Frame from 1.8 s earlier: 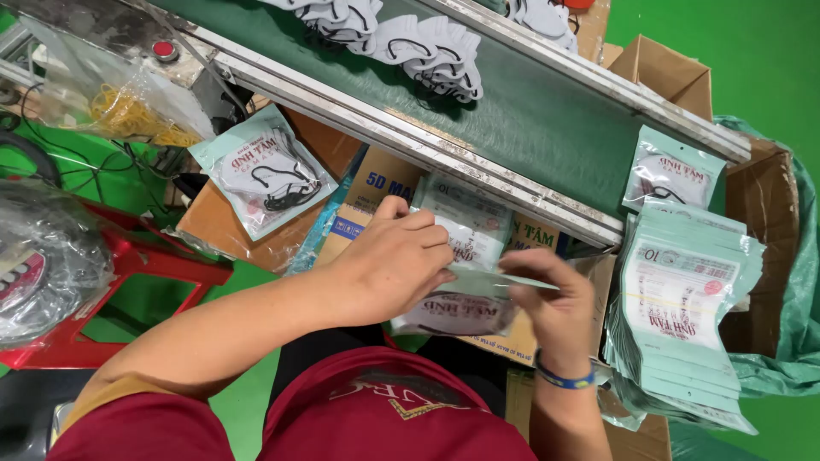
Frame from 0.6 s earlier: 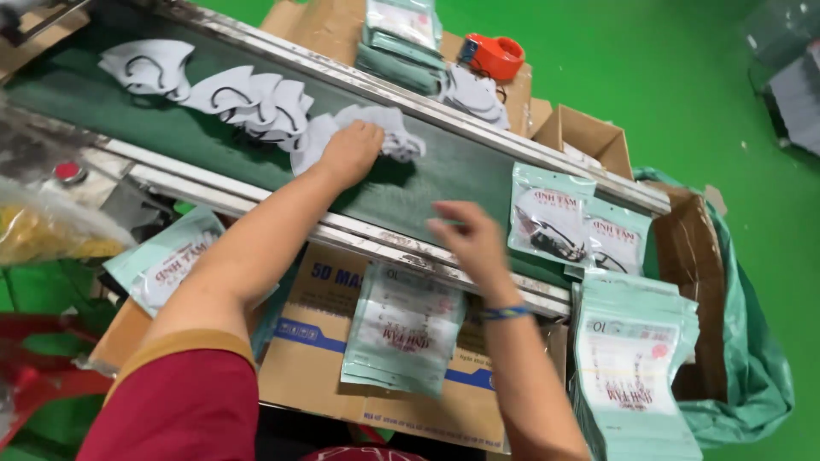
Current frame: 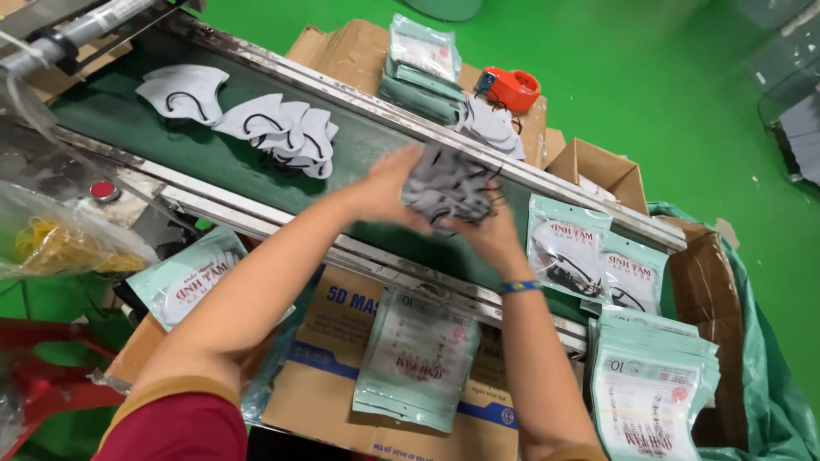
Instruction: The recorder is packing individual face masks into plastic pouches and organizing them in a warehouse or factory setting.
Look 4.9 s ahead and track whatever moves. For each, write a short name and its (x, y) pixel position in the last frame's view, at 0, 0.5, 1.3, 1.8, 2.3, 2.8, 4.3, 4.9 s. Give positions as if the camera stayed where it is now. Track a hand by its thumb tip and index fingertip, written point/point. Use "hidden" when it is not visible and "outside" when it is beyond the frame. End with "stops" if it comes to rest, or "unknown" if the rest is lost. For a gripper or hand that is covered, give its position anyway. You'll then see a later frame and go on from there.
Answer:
mint green mask pouch: (416, 359) (416, 359) (416, 359) (416, 359) (411, 341) (421, 377) (424, 436) (505, 350)
stack of grey face masks: (450, 187) (428, 213) (437, 214) (359, 366) outside (369, 429) hidden hidden
left hand: (423, 231)/(418, 150) (404, 232)/(418, 182) (423, 242)/(421, 184) (335, 367)/(349, 329) (359, 460)/(369, 429) (361, 415)/(372, 384) (400, 455)/(388, 449) (478, 349)/(461, 337)
right hand: (445, 220)/(465, 175) (434, 242)/(443, 222) (440, 249)/(437, 223) (420, 374)/(421, 370) (419, 375)/(415, 355) (441, 384)/(426, 370) (461, 428)/(457, 414) (569, 413)/(622, 390)

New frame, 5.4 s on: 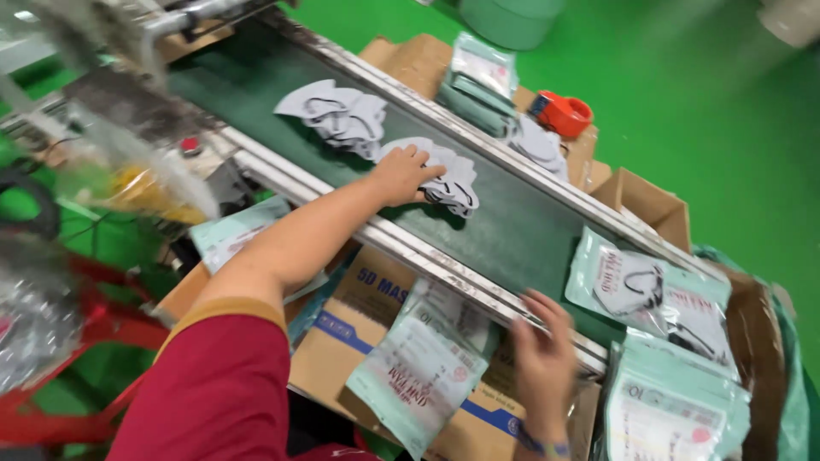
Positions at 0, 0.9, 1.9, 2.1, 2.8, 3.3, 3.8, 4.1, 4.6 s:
mint green mask pouch: (418, 371) (418, 371) (418, 371) (418, 371) (430, 364) (428, 367) (448, 409) (442, 397) (455, 388)
stack of grey face masks: (433, 174) (486, 209) (394, 361) (347, 390) (357, 460) (361, 437) (388, 410) (404, 413) (408, 443)
left hand: (426, 202)/(443, 172) (457, 254)/(474, 188) (372, 360)/(383, 332) (331, 380)/(326, 341) (348, 443)/(379, 409) (347, 432)/(371, 396) (384, 394)/(400, 387) (392, 388)/(407, 398) (419, 418)/(416, 412)
right hand: (518, 320)/(526, 298) (474, 246)/(490, 219) (435, 396)/(430, 376) (389, 434)/(393, 415) (415, 375)/(410, 359) (424, 376)/(414, 365) (392, 416)/(404, 377) (409, 404)/(418, 371) (449, 372)/(456, 358)

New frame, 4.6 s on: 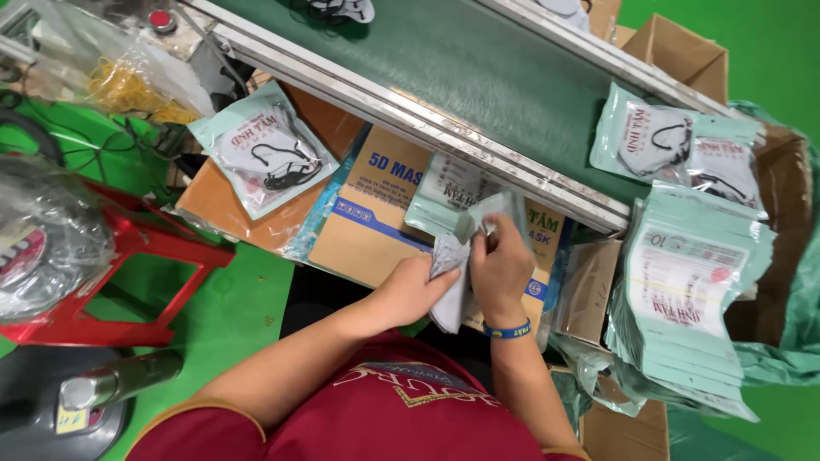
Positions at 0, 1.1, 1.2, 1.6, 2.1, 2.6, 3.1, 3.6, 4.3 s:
mint green mask pouch: (489, 237) (480, 293) (481, 286) (480, 290) (482, 298) (493, 282) (498, 280) (494, 288) (628, 119)
stack of grey face masks: (341, 10) (341, 10) (341, 10) (341, 10) (341, 10) (341, 10) (341, 10) (341, 10) (435, 52)
left hand: (455, 271)/(451, 270) (462, 299)/(460, 291) (483, 283)/(473, 273) (476, 274)/(475, 264) (474, 282)/(470, 273) (475, 277)/(471, 261) (479, 275)/(484, 264) (469, 267)/(464, 260) (440, 91)/(446, 45)
right hand: (480, 233)/(487, 219) (483, 283)/(482, 266) (508, 271)/(508, 260) (491, 277)/(488, 266) (501, 282)/(504, 273) (508, 275)/(509, 265) (511, 279)/(510, 270) (535, 277)/(538, 268) (629, 163)/(669, 145)

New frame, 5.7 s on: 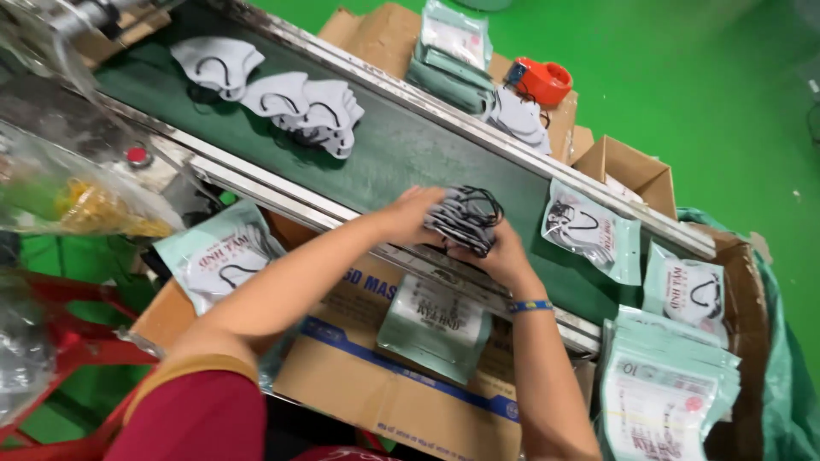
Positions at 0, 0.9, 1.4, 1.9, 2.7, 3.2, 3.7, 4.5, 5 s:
mint green mask pouch: (436, 327) (434, 321) (423, 351) (481, 384) (464, 430) (456, 433) outside (573, 297) (565, 224)
stack of grey face masks: (463, 219) (401, 448) outside (386, 410) hidden hidden hidden hidden hidden
stack of grey face masks: (307, 110) (307, 110) (307, 110) (307, 110) (307, 110) (307, 110) (307, 110) (307, 110) (394, 164)
left hand: (443, 240)/(454, 191) (406, 423)/(416, 354) (387, 422)/(394, 395) (406, 379)/(405, 357) (429, 446)/(442, 430) (441, 430)/(447, 399) (434, 435)/(431, 426) (549, 255)/(529, 243) (418, 188)/(420, 170)
right hand: (452, 252)/(460, 229) (440, 354)/(440, 349) (466, 340)/(448, 329) (416, 390)/(429, 349) (454, 439)/(477, 379) (481, 393)/(482, 382) (474, 414)/(470, 408) (684, 305)/(731, 286) (497, 291)/(497, 277)

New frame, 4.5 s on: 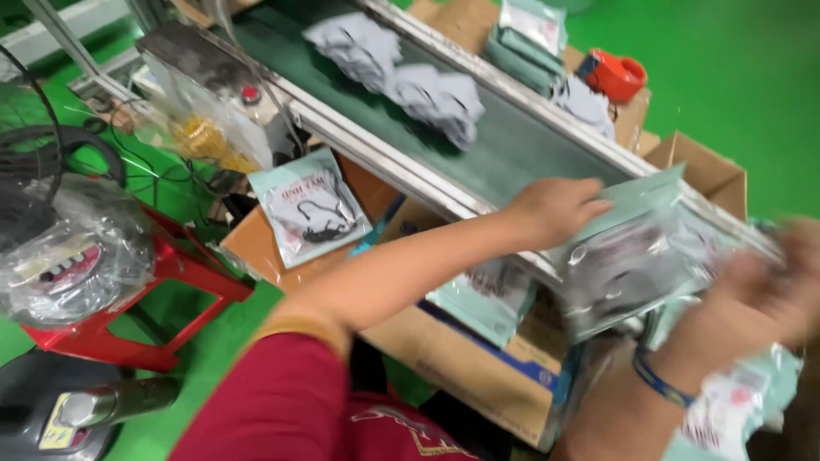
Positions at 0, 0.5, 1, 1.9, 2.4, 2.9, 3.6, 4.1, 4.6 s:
mint green mask pouch: (628, 254) (623, 190) stops
mint green mask pouch: (484, 297) (484, 297) (484, 297) (484, 297) (484, 297) (479, 292) (473, 284) (481, 300) (468, 306)
stack of grey face masks: (436, 102) (470, 123) (484, 123) (546, 161) (528, 183) (519, 285) (426, 381) (417, 321) (440, 311)
left hand: (611, 211)/(591, 203) (480, 157)/(485, 140) (477, 148)/(485, 132) (506, 211)/(533, 139) (488, 217)/(513, 169) (472, 311)/(500, 273) (421, 371)/(436, 350) (423, 311)/(428, 300) (425, 314)/(439, 307)
right hand: (743, 249)/(792, 234) (552, 245)/(554, 233) (480, 204)/(481, 194) (516, 199)/(524, 185) (504, 223)/(529, 203) (500, 284)/(503, 266) (470, 302)/(455, 282) (475, 309)/(479, 287) (440, 341)/(454, 301)

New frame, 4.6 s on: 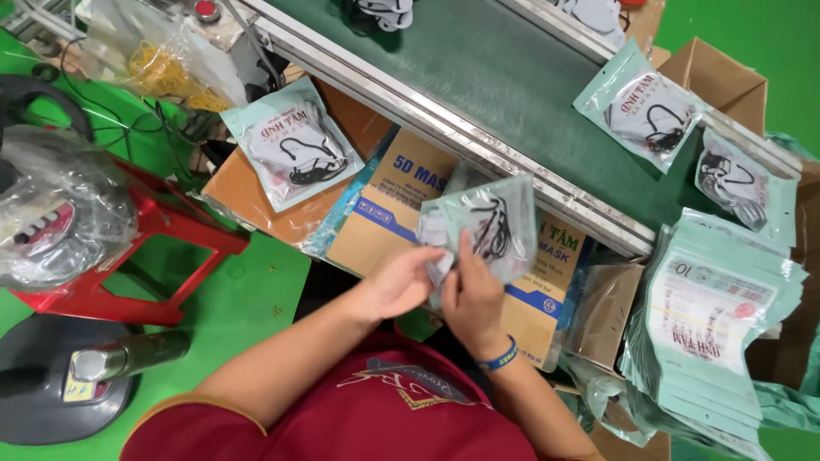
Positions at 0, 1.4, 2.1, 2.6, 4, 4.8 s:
mint green mask pouch: (484, 230) (475, 310) (483, 290) (633, 156) (644, 155) (644, 155)
stack of grey face masks: (383, 14) (383, 14) (383, 14) (383, 14) (521, 106) (550, 164)
left hand: (436, 248)/(449, 240) (457, 295)/(451, 287) (462, 279)/(460, 248) (578, 125)/(589, 55) (500, 141)/(524, 70) (512, 185)/(526, 141)
right hand: (453, 271)/(467, 231) (487, 301)/(488, 292) (518, 279)/(521, 272) (647, 235)/(674, 215) (510, 135)/(526, 105) (503, 191)/(515, 168)

